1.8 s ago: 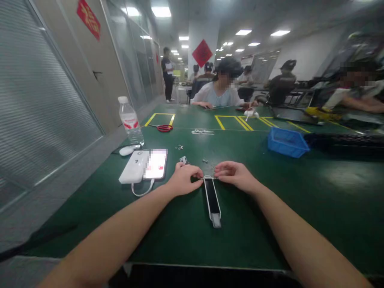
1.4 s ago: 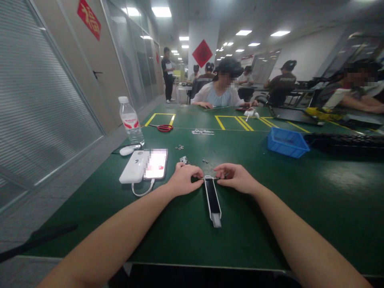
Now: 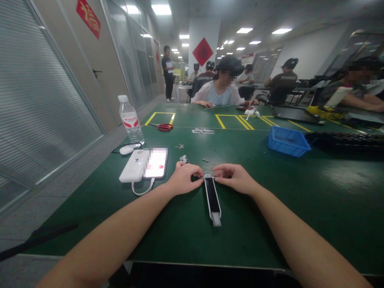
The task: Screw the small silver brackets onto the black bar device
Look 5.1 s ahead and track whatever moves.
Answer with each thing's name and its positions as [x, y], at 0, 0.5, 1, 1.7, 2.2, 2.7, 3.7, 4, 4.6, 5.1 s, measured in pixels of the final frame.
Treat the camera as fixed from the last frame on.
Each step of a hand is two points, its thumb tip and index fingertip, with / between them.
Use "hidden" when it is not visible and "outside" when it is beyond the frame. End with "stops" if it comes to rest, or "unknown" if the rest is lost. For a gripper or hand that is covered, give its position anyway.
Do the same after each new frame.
small silver bracket: [183, 159] [183, 159] [183, 159] [183, 159] hidden hidden hidden hidden [194, 177] [196, 177]
left hand: [202, 181]/[202, 178] [202, 181]/[202, 177] [203, 181]/[202, 178] [202, 182]/[203, 176] [189, 177]/[196, 158] [182, 169]/[188, 155] [183, 163]/[187, 158] [176, 159]/[184, 154] [192, 172]/[196, 171] [194, 171]/[198, 172]
right hand: [215, 180]/[212, 172] [216, 180]/[213, 171] [215, 179]/[212, 172] [216, 182]/[212, 174] [217, 182]/[212, 174] [217, 181]/[213, 174] [216, 180]/[213, 176] stops

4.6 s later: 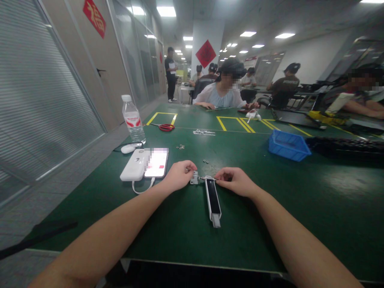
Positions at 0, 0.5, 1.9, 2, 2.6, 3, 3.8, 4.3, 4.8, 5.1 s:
small silver bracket: [190, 168] [190, 168] [190, 168] [190, 168] [193, 164] [212, 171] [223, 177] [222, 177] [219, 178] [219, 180]
left hand: [192, 173]/[197, 172] [194, 172]/[199, 173] [185, 166]/[191, 160] [185, 167]/[191, 159] [193, 165]/[194, 163] [212, 179]/[208, 171] [197, 178]/[200, 177] stops
right hand: [216, 182]/[215, 181] [216, 182]/[214, 179] [217, 181]/[214, 178] [217, 180]/[214, 177] [218, 174]/[216, 170] [216, 173]/[213, 166] [222, 174]/[225, 171] [221, 174]/[223, 172] stops

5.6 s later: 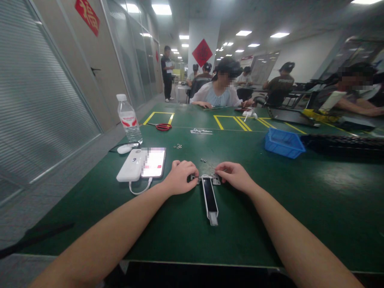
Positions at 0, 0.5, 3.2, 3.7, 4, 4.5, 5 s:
right hand: [216, 173]/[216, 172] [215, 174]/[214, 174] [211, 169]/[205, 162] [213, 168]/[207, 159] [215, 163]/[208, 153] [211, 167]/[204, 160] [220, 167]/[216, 164]

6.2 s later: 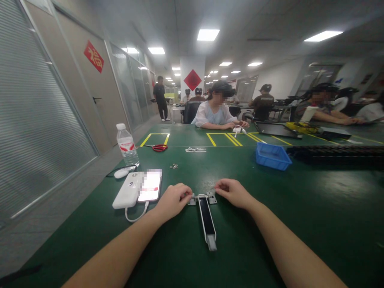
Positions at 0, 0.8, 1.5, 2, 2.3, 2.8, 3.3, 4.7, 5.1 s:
right hand: [216, 191]/[215, 191] [211, 199]/[210, 197] [212, 199]/[209, 196] [212, 200]/[211, 198] stops

